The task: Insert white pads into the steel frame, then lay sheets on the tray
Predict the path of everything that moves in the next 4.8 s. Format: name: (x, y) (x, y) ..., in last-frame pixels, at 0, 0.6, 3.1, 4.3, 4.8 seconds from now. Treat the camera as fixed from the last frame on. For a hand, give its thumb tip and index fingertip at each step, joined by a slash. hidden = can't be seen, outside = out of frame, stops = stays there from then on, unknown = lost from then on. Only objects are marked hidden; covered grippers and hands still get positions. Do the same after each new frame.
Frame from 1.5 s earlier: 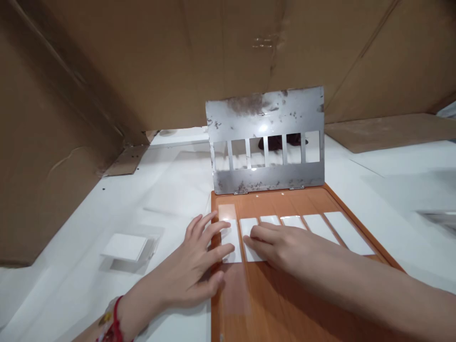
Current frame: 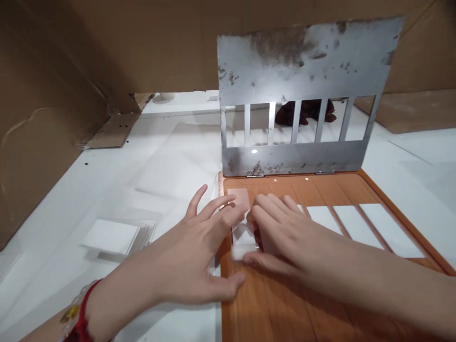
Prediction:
white pad in clear sleeve: (243, 241) (244, 241) (244, 228) stops
left hand: (237, 267)/(256, 210) (239, 256)/(248, 204) unknown
right hand: (245, 250)/(255, 240) (244, 231)/(247, 233) (259, 205)/(243, 206) (253, 213)/(250, 221) (252, 222)/(252, 235)

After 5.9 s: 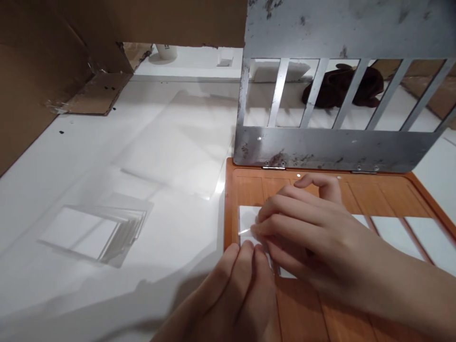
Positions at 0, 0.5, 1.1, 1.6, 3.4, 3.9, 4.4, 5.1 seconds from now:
white pad in clear sleeve: (249, 235) (250, 235) (251, 237) (249, 233) (254, 253) (259, 295) hidden hidden
white pad in clear sleeve: (286, 272) (286, 272) (286, 272) (286, 272) (286, 272) (286, 272) (292, 246) (305, 261)
white pad in clear sleeve: (395, 236) (395, 236) (395, 236) (395, 236) (395, 236) (395, 236) (404, 250) (412, 259)
white pad in clear sleeve: (435, 244) (435, 244) (435, 244) (435, 244) outside outside hidden hidden
left hand: (255, 304)/(266, 263) (248, 301)/(262, 268) (255, 305)/(265, 277) unknown
right hand: (267, 230)/(268, 248) (270, 230)/(268, 246) (274, 232)/(249, 237) (266, 242)/(265, 268) outside/(451, 225) outside (444, 309)/(410, 228) (441, 313)/(419, 233)

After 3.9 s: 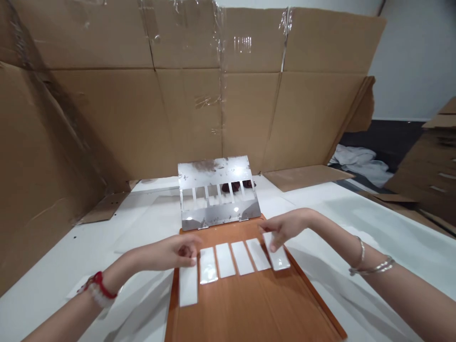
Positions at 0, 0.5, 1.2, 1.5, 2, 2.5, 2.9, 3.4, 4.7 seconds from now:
white pad in clear sleeve: (207, 265) (211, 266) (219, 274) hidden hidden hidden hidden hidden hidden
white pad in clear sleeve: (225, 260) (225, 260) (225, 260) (227, 259) (227, 262) (225, 269) (223, 273) hidden hidden
white pad in clear sleeve: (242, 257) (242, 257) (242, 257) (242, 257) (240, 256) (240, 257) (240, 272) hidden hidden
white pad in clear sleeve: (257, 254) (259, 255) (261, 258) (265, 260) (252, 265) (252, 263) hidden hidden hidden
left hand: (200, 262)/(205, 251) (214, 281)/(217, 257) (224, 261)/(227, 246) (232, 274)/(230, 255) (236, 285)/(235, 249) (224, 267)/(228, 244) (229, 276)/(231, 247) (234, 280)/(230, 257) (215, 265)/(217, 245)
right hand: (267, 255)/(265, 239) (263, 272)/(255, 242) (260, 274)/(256, 244) (260, 271)/(259, 248) (244, 272)/(238, 244) (245, 272)/(236, 238) (244, 278)/(239, 259) (234, 288)/(232, 256) (234, 290)/(231, 280)

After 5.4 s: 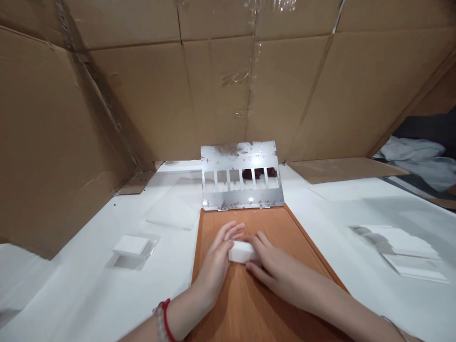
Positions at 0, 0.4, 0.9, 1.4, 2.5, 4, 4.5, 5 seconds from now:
stack of sleeved white pads: (243, 252) (244, 255) (254, 258) hidden (138, 246) hidden hidden hidden
pile of white pads in clear sleeves: (132, 246) (132, 246) (132, 246) (131, 254) (136, 257) (133, 254) (132, 263) (132, 264)
left hand: (237, 236)/(237, 222) (232, 241)/(233, 225) (120, 265)/(134, 225) (126, 266)/(138, 233) (137, 268)/(135, 223) (137, 263)/(133, 221) (128, 291)/(132, 226) (131, 288)/(138, 228)
right hand: (250, 259)/(247, 255) (255, 260)/(253, 267) (258, 263)/(256, 260) unknown

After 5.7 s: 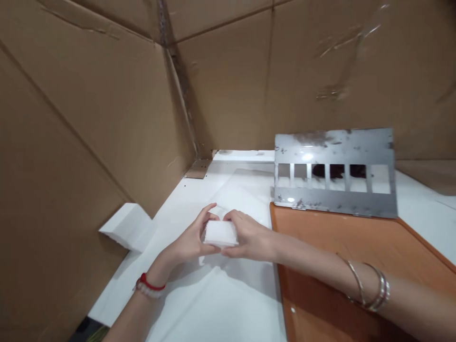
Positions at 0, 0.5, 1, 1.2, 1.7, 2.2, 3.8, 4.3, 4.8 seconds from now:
pile of white pads in clear sleeves: (221, 234) (423, 300) (370, 254) (344, 241) (351, 237) (349, 234) (360, 240) stops
small bunch of sleeved white pads: hidden hidden hidden hidden hidden hidden (357, 200) (371, 221) (423, 225)
left hand: (221, 251)/(217, 205) (373, 301)/outside (319, 243)/(380, 248) (322, 267)/(329, 210) (337, 240)/(339, 226) (337, 241)/(333, 209) (366, 188)/(344, 184) (385, 213)/(362, 211) (435, 210)/(405, 212)
right hand: (223, 256)/(225, 228) (454, 315)/(338, 284) (358, 245)/(359, 252) (336, 236)/(353, 243) (351, 234)/(334, 218) (355, 245)/(330, 217) outside (450, 203)/outside outside

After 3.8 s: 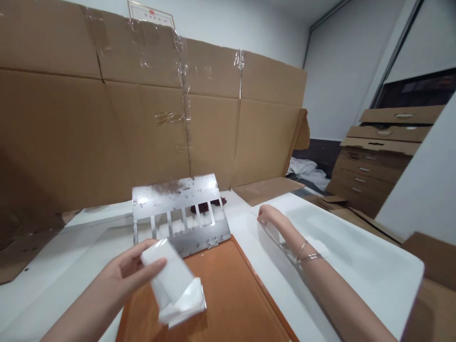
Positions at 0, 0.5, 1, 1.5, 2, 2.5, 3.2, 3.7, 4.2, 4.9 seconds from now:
small bunch of sleeved white pads: (169, 273) (178, 294) (177, 303) (160, 303) (150, 294) (151, 292) stops
thin white strip: hidden hidden (250, 205) (192, 242) (177, 249) (180, 245) (187, 230) (174, 244) (172, 251) (170, 251)
left hand: (168, 259)/(168, 253) (184, 281)/(177, 280) (180, 283)/(176, 287) (162, 278)/(160, 283) (158, 282)/(153, 279) (157, 276)/(155, 277) (160, 275)/(158, 272) (160, 275)/(155, 275) (157, 283)/(152, 278) (158, 285)/(150, 277)
right hand: (254, 218)/(256, 216) (255, 220)/(260, 222) (247, 195)/(252, 205) (199, 245)/(203, 253) (181, 250)/(192, 266) (184, 248)/(194, 263) (195, 227)/(198, 250) (187, 242)/(181, 251) (185, 250)/(183, 260) (183, 250)/(181, 259)

